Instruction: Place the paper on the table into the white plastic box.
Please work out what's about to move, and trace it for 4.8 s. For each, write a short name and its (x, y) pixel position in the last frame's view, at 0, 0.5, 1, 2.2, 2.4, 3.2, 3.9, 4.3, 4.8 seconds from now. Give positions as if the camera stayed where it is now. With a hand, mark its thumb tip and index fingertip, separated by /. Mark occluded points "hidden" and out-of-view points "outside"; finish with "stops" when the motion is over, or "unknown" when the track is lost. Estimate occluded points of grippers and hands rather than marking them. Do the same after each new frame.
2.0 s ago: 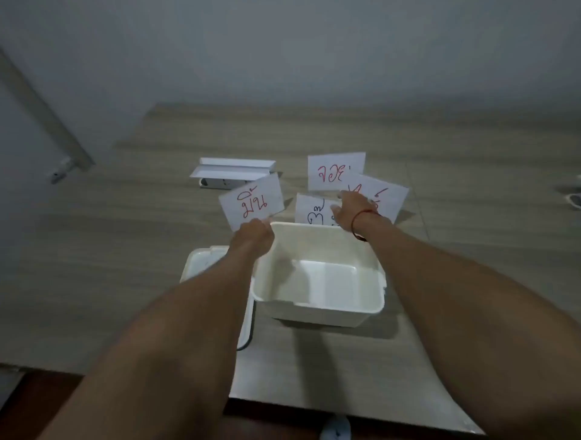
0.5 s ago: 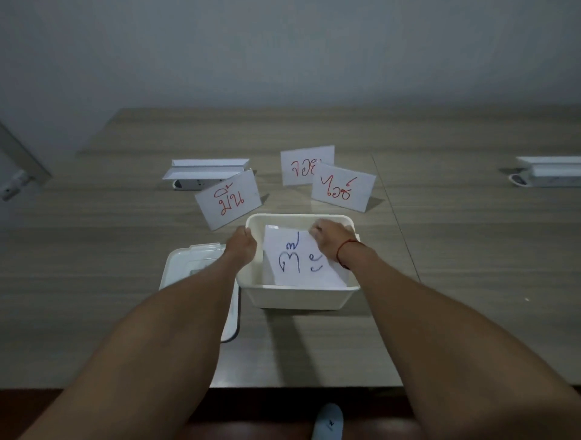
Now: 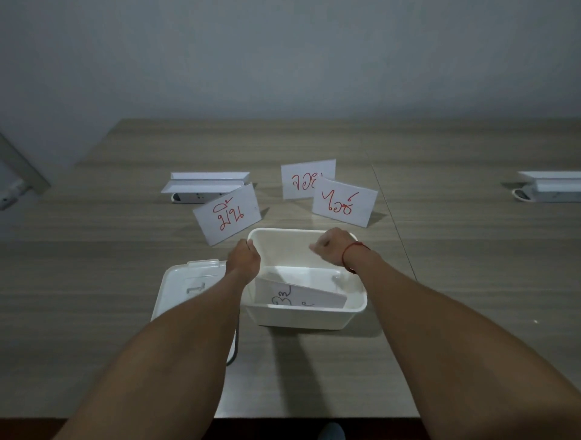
white plastic box: (306, 277) (326, 218) (326, 208) (299, 223) (298, 224) (290, 217) (297, 233) (290, 226) (282, 204)
paper card with red word ไอซ์: (344, 201) (340, 184) (332, 183) (298, 240) (298, 240) (298, 240) (298, 240) (298, 240) hidden
paper card with red word มิ้น: (228, 214) (228, 214) (228, 214) (228, 214) (228, 208) (215, 176) (293, 202) (298, 241) (287, 238)
left hand: (248, 239)/(248, 250) (269, 200)/(268, 214) (270, 194)/(269, 209) (250, 205)/(250, 212) (232, 190)/(226, 192) (205, 156)/(204, 162) (288, 171)/(283, 179) (287, 227)/(282, 235) (243, 195)/(237, 194)
right hand: (311, 244)/(320, 256) (353, 181)/(357, 178) (343, 183)/(342, 183) (318, 207)/(321, 205) (324, 203)/(326, 192) (324, 198)/(327, 185) (344, 221)/(347, 218) (342, 219)/(346, 214) (325, 185)/(330, 188)

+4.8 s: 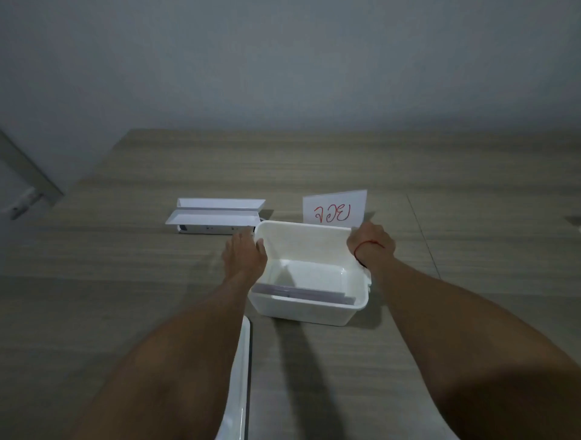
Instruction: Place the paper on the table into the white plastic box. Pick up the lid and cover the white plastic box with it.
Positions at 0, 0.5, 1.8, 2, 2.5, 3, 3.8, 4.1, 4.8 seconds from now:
white plastic box: (310, 272) (316, 242) (331, 283) (330, 281) (314, 287) stops
white plastic lid with handle: (239, 377) (239, 377) (239, 377) (239, 377) (239, 377) (239, 377) (183, 432) outside (61, 302)
paper card with red word จอย: (334, 210) (332, 206) (330, 263) (329, 285) (322, 286) (322, 286) (322, 286) (322, 286) hidden
left hand: (259, 240)/(252, 236) (259, 219)/(258, 229) (271, 254)/(271, 235) (271, 261)/(273, 236) (248, 243)/(242, 256) (138, 299)/(131, 311) outside outside (13, 209)/(63, 219)
right hand: (359, 231)/(364, 233) (335, 201)/(332, 189) (333, 236)/(330, 237) (327, 272)/(323, 279) (305, 238)/(314, 237) (200, 269)/(212, 254) (195, 344)/(214, 310) (191, 338)/(212, 319) (245, 166)/(231, 180)

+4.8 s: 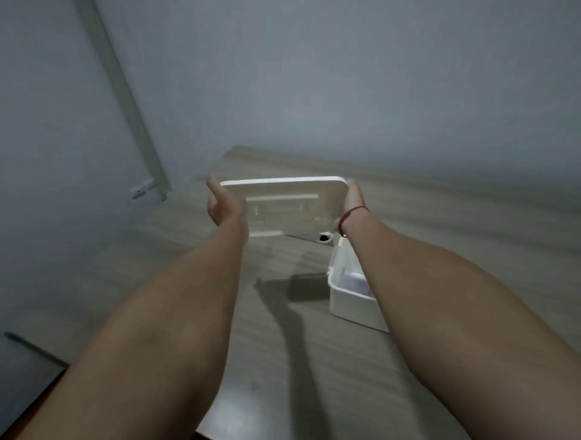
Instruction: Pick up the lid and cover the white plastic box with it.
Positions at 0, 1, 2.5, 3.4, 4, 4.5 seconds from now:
white plastic lid with handle: (285, 207) (409, 252) (393, 270) stops
left hand: (215, 176)/(225, 189) (355, 228)/(336, 235) (346, 252)/(331, 260) (342, 250)/(338, 254) (346, 242)/(336, 254) (360, 267)/(333, 256)
right hand: (343, 179)/(331, 186) (451, 254)/(457, 261) (439, 272)/(447, 290) (438, 272)/(450, 290) (436, 261)/(446, 279) (416, 279)/(454, 279)

